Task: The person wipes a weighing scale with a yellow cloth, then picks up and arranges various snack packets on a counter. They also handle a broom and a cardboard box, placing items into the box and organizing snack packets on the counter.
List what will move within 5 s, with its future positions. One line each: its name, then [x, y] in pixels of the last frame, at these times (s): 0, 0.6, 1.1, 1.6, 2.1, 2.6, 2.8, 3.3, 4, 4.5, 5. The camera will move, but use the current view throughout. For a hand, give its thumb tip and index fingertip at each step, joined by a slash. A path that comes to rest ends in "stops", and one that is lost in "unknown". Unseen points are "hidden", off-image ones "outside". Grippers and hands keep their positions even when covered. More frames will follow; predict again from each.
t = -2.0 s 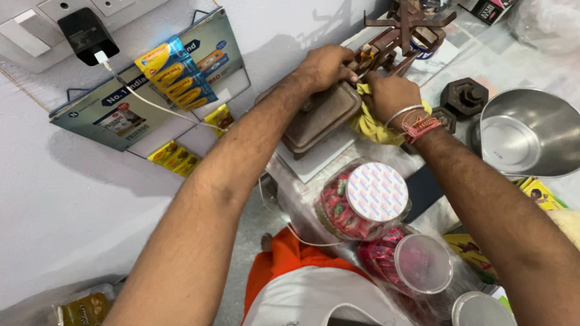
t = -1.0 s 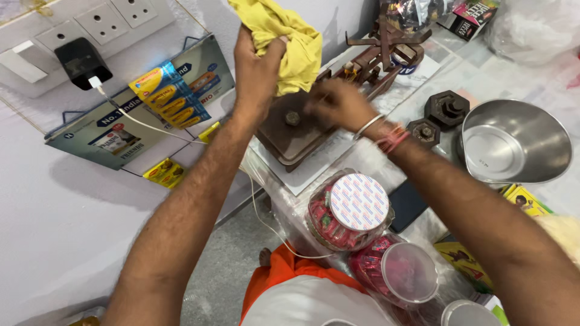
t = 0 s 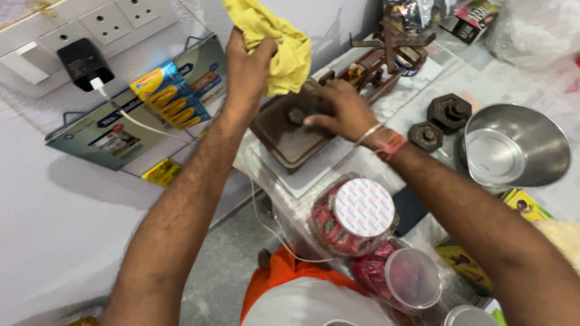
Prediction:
yellow cloth: [279, 50] [295, 62] [300, 63] [297, 70] [290, 79] [264, 43] [271, 41] [265, 46] [272, 42] [270, 44] [269, 47]
small metal weight: [296, 116] [296, 116] [296, 116] [296, 116] [296, 116] [296, 116] [299, 100] [332, 52] [392, 28] [362, 51] [309, 93]
steel scale bowl: [515, 146] [505, 144] [537, 109] outside outside outside stops
left hand: [273, 41]/[268, 26] [293, 57]/[293, 41] [298, 66]/[299, 47] [292, 68]/[296, 54] [284, 51]/[287, 53] [240, 5]/[248, 16] [245, 0]/[254, 11] [237, 10]/[245, 13] [242, 2]/[251, 9] [239, 3]/[248, 10] [242, 9]/[250, 19]
right hand: [309, 124]/[311, 97] [451, 175]/[463, 172] [484, 139]/[488, 138] [402, 39]/[409, 35] [375, 33]/[377, 25] [320, 61]/[323, 46] [294, 119]/[283, 96] [325, 64]/[327, 39] [379, 41]/[389, 13] [356, 64]/[359, 37] [307, 106]/[300, 79]

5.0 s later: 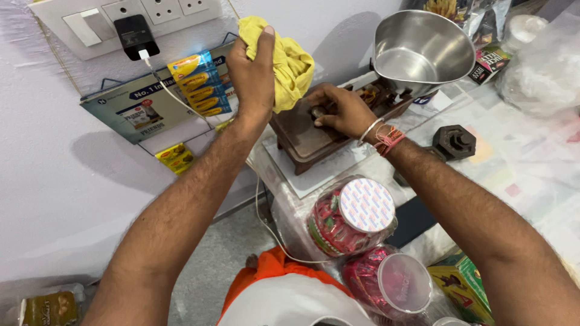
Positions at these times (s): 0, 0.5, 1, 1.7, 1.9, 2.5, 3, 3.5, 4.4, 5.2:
yellow cloth: [287, 67] [287, 72] [298, 84] [362, 62] [323, 98] [244, 209] [216, 236] [178, 286] [146, 305] [157, 312]
small metal weight: [318, 112] [309, 109] [322, 121] [337, 134] stops
left hand: [268, 31]/[274, 41] [269, 37]/[273, 43] [286, 52]/[289, 60] [306, 97]/[310, 92] [301, 124]/[309, 112] [210, 197]/[218, 188] [178, 214]/[185, 210] [179, 267]/[187, 261] [156, 264]/[164, 258] [182, 251]/[187, 247]
right hand: [316, 124]/[311, 98] [306, 119]/[304, 92] [312, 106]/[321, 57] [355, 80]/[358, 50] [319, 122]/[321, 101] [257, 209]/[266, 215] [243, 245]/[246, 239] [186, 301]/[205, 282] [177, 284]/[189, 279] [185, 309]/[190, 306]

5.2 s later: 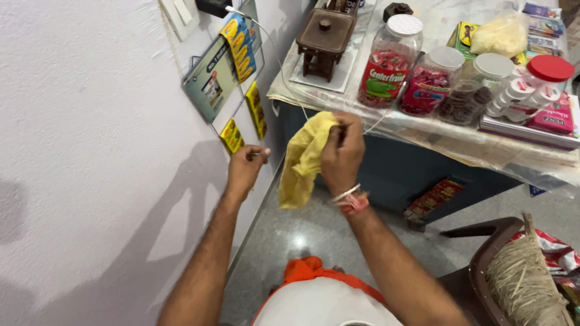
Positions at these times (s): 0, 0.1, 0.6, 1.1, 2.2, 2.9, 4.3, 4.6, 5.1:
yellow cloth: [304, 158] [303, 165] [301, 172] [352, 191] [488, 280] outside outside outside outside
left hand: [270, 151]/[268, 152] [269, 155]/[265, 152] [290, 173]/[274, 144] [322, 168]/[327, 162] [522, 252]/[562, 260] outside outside outside outside
right hand: [327, 132]/[329, 127] [313, 140]/[313, 133] [313, 136]/[315, 134] [385, 164]/[382, 164] [520, 279]/[525, 264] outside outside outside outside

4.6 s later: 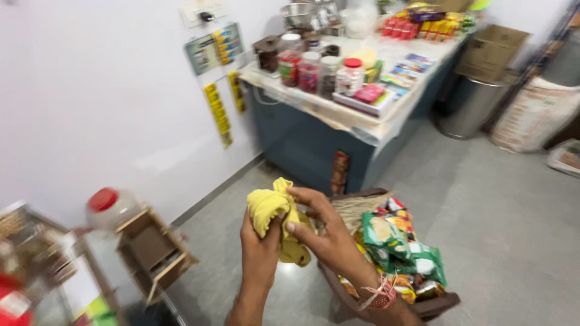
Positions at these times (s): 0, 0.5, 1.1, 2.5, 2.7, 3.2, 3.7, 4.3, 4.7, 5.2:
yellow cloth: [276, 217] [209, 295] outside hidden hidden hidden hidden hidden hidden hidden
left hand: [281, 213]/[273, 197] [214, 287]/[191, 278] outside [442, 306]/[425, 267] [546, 274]/[534, 235] outside [535, 114]/[530, 92] [496, 49]/[491, 33] [467, 26]/[460, 10] [414, 15]/[404, 5]
right hand: [291, 226]/[291, 193] [221, 301]/[203, 277] outside [447, 300]/[438, 277] [558, 268]/[548, 245] outside [540, 105]/[538, 93] [499, 42]/[497, 35] [473, 15]/[470, 8] [437, 9]/[438, 4]

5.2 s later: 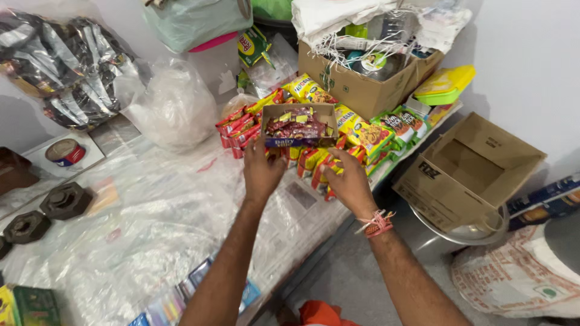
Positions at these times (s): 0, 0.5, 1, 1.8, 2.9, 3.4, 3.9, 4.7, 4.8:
cardboard box of chocolates: [299, 126] [301, 117] [268, 133] outside hidden hidden hidden hidden hidden
left hand: [284, 162]/[263, 139] [259, 111]/[274, 117] [252, 160]/[226, 152] outside unknown
right hand: [324, 170]/[333, 152] [329, 118]/[331, 109] [310, 116]/[302, 102] outside unknown

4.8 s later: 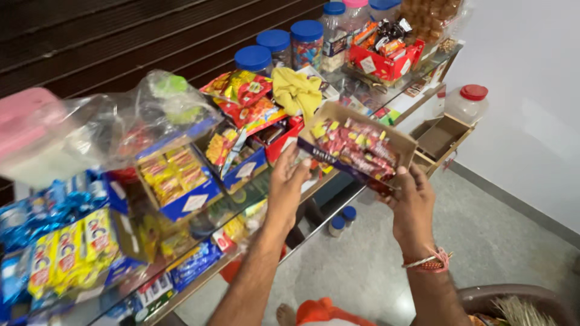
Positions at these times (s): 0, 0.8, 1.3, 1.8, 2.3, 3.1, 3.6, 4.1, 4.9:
cardboard box of chocolates: [357, 148] [201, 174] [148, 183] [152, 175] [176, 166] hidden hidden hidden hidden
left hand: [306, 159]/[295, 141] [169, 194]/[153, 188] [137, 208]/[128, 192] [143, 196]/[119, 187] [293, 158]/[299, 137] outside outside outside outside
right hand: [403, 169]/[400, 159] [248, 174]/[242, 172] [177, 192]/[181, 186] [186, 187]/[194, 178] [300, 156]/[305, 136] outside outside outside outside

